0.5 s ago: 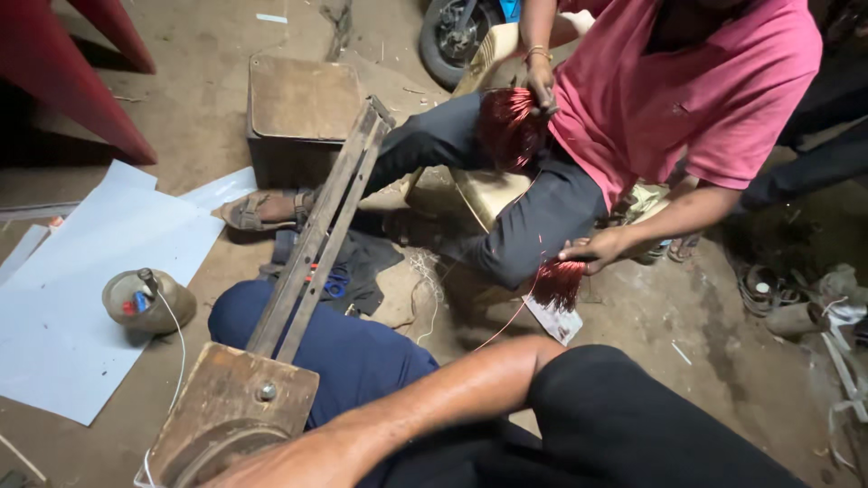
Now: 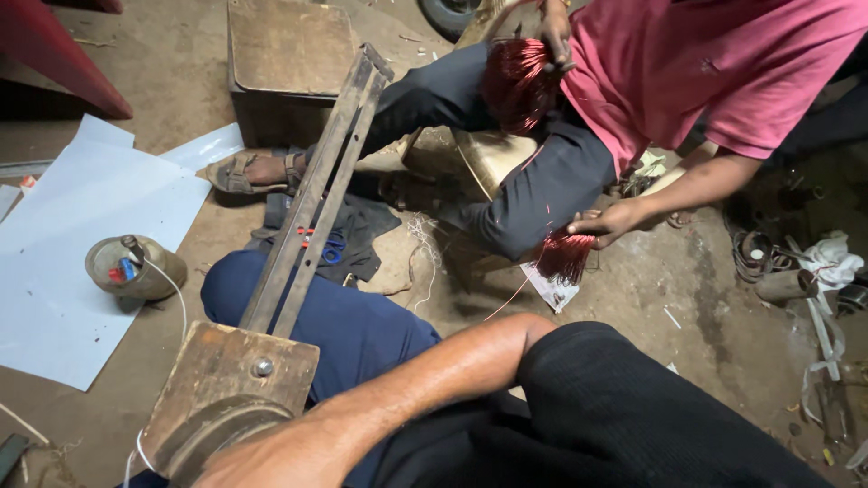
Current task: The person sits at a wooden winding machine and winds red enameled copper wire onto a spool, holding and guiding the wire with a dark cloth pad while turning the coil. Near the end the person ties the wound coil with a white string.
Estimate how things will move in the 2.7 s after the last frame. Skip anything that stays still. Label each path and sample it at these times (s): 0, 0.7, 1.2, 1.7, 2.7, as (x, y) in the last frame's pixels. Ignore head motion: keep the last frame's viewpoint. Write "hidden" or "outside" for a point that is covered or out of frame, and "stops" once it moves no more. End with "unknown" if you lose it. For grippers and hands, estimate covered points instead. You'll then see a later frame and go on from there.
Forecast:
white string: hidden (197, 480) (252, 460) outside (232, 458)

